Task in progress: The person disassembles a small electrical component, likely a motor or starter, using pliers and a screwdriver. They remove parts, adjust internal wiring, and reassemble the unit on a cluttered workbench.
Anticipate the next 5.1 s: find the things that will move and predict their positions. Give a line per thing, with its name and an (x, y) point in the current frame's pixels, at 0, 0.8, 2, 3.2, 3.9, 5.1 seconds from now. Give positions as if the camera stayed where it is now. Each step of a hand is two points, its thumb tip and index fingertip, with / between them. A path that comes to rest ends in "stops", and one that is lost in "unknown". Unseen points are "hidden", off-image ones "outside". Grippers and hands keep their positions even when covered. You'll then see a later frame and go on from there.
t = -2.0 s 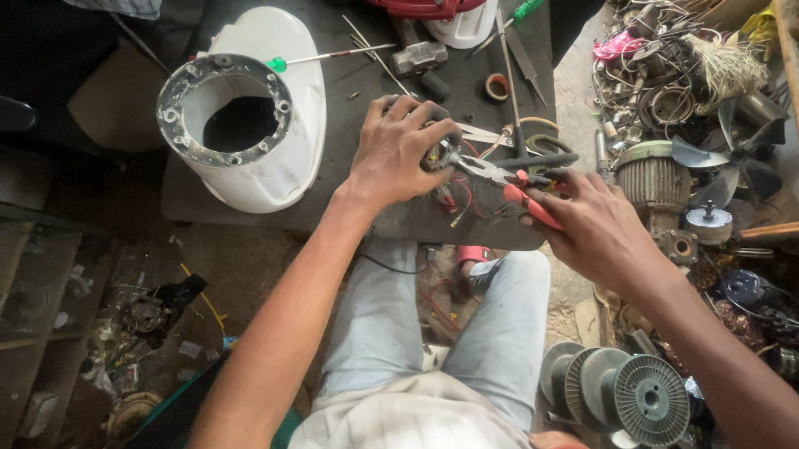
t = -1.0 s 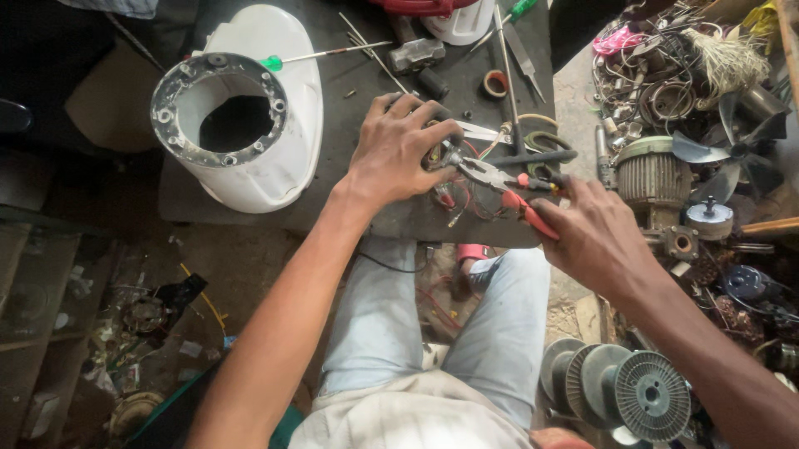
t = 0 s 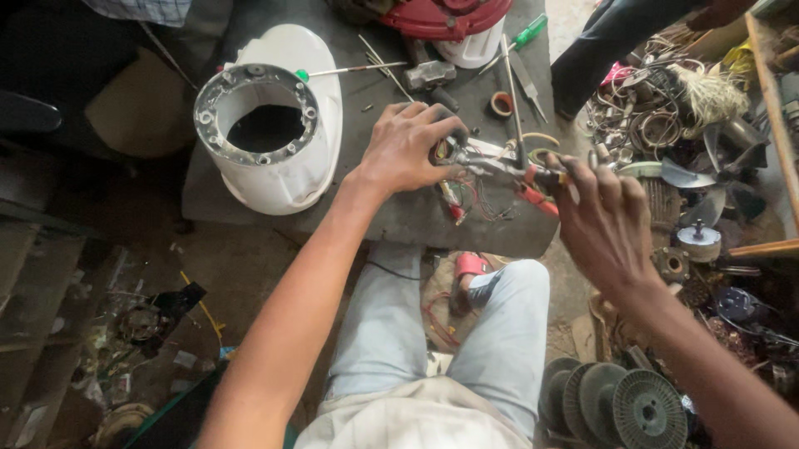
red-handled pliers: (522, 175) (512, 153) stops
small yellow and red screwdriver: (451, 201) (451, 201) (451, 201) (451, 201) (550, 208) (513, 188)
right hand: (580, 201)/(560, 166) (501, 176)/(505, 165) (469, 171)/(472, 158) (489, 204)/(494, 189) (556, 218)/(561, 213) (508, 186)/(515, 191)

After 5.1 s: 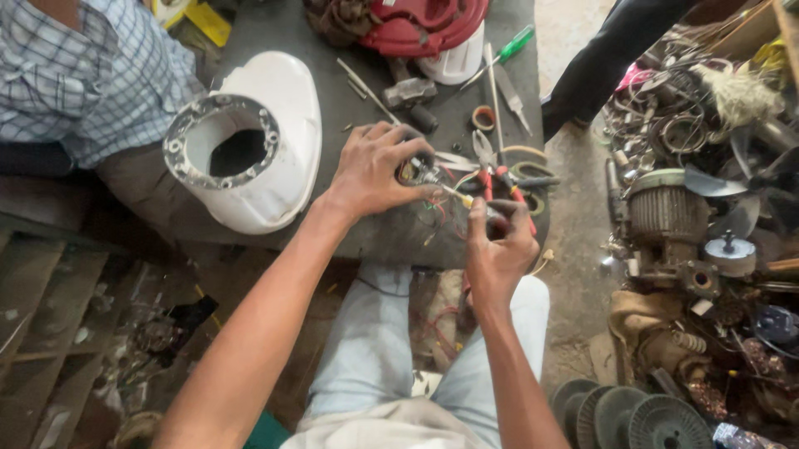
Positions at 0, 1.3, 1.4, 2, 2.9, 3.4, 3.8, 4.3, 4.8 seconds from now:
small electric motor with wires: (412, 166) (414, 167) (415, 169) (414, 169) (410, 165) (401, 171) (405, 172) (403, 173) (402, 182)
small yellow and red screwdriver: (476, 206) (472, 201) (472, 200) (481, 207) (458, 170) (448, 154) stops
left hand: (438, 197)/(426, 157) (434, 197)/(428, 160) (434, 198)/(429, 160) (431, 199)/(426, 154) (418, 173)/(426, 132) (373, 170)/(378, 145) (391, 177)/(391, 139) (388, 169)/(389, 143) (391, 184)/(389, 146)
right hand: (479, 202)/(489, 208) (476, 210)/(473, 195) (478, 210)/(472, 197) (476, 211)/(477, 194) (475, 153)/(484, 139) (391, 207)/(413, 147) (395, 208)/(416, 148) (399, 214)/(412, 147) (404, 222)/(409, 161)

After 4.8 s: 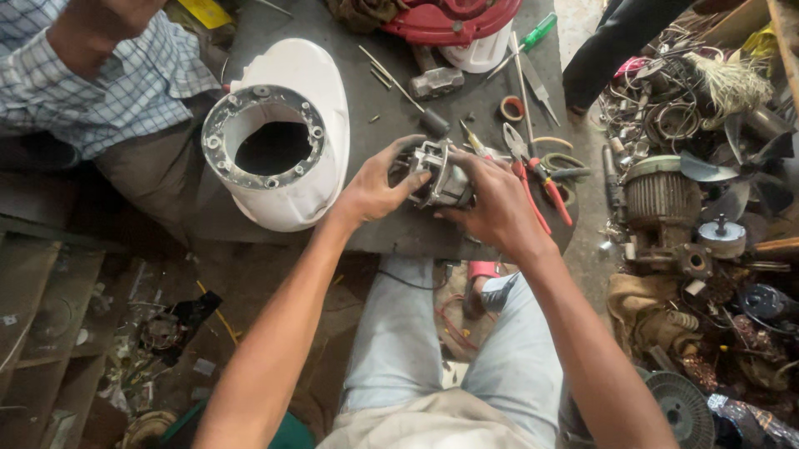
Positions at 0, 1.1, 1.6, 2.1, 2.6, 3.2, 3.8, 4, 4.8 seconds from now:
left hand: (427, 178)/(423, 138) (431, 210)/(425, 148) (422, 183)/(414, 138) (416, 175)/(413, 138) (416, 173)/(412, 136) (417, 172)/(413, 135) (426, 184)/(405, 130) (428, 180)/(406, 136) (432, 187)/(405, 122)
right hand: (442, 216)/(451, 155) (504, 255)/(519, 239) (513, 184)/(509, 167) (501, 197)/(501, 178) (498, 194)/(498, 180) (497, 194)/(507, 182) (439, 214)/(447, 140) stops

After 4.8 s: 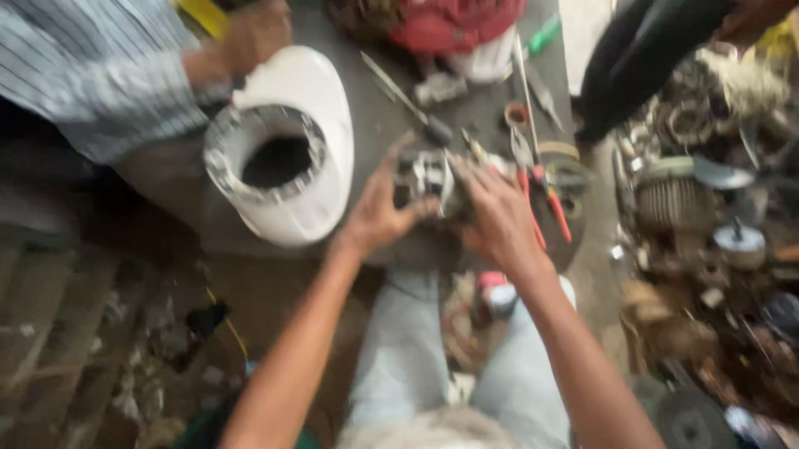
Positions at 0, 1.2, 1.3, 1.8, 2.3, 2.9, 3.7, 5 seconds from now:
left hand: (435, 199)/(407, 134) (434, 180)/(410, 140) (435, 180)/(413, 139) (437, 177)/(414, 142) (431, 188)/(407, 138) (428, 199)/(406, 140) (432, 191)/(405, 156) (420, 178)/(410, 150)
right hand: (447, 226)/(453, 156) (439, 221)/(454, 152) (440, 222)/(454, 152) (441, 223)/(455, 152) (442, 223)/(455, 153) (441, 225)/(456, 156) (441, 226)/(457, 157) (504, 211)/(504, 191)

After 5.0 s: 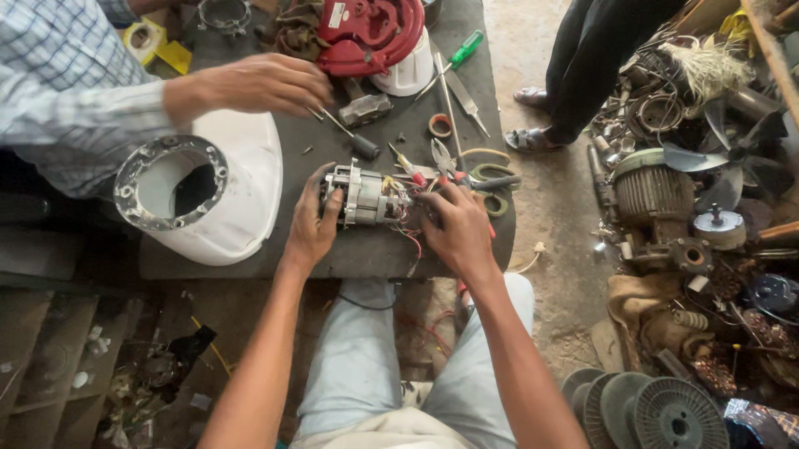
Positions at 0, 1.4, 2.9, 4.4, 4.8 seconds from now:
right hand: (424, 215)/(420, 196) (422, 207)/(424, 197) (419, 212)/(418, 197) (448, 252)/(450, 243) (449, 315)/(440, 304)

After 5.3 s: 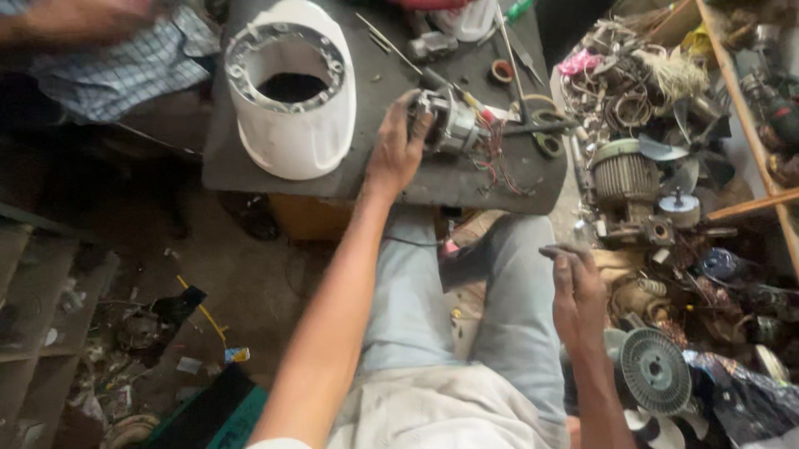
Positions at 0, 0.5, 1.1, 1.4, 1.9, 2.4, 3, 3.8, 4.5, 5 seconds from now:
right hand: (560, 261)/(547, 253) (555, 260)/(549, 252) (516, 244)/(515, 235) (510, 248)/(510, 239) (528, 172)/(532, 164) (506, 129)/(508, 123) (500, 132)/(504, 129) (451, 17)/(453, 13) outside outside

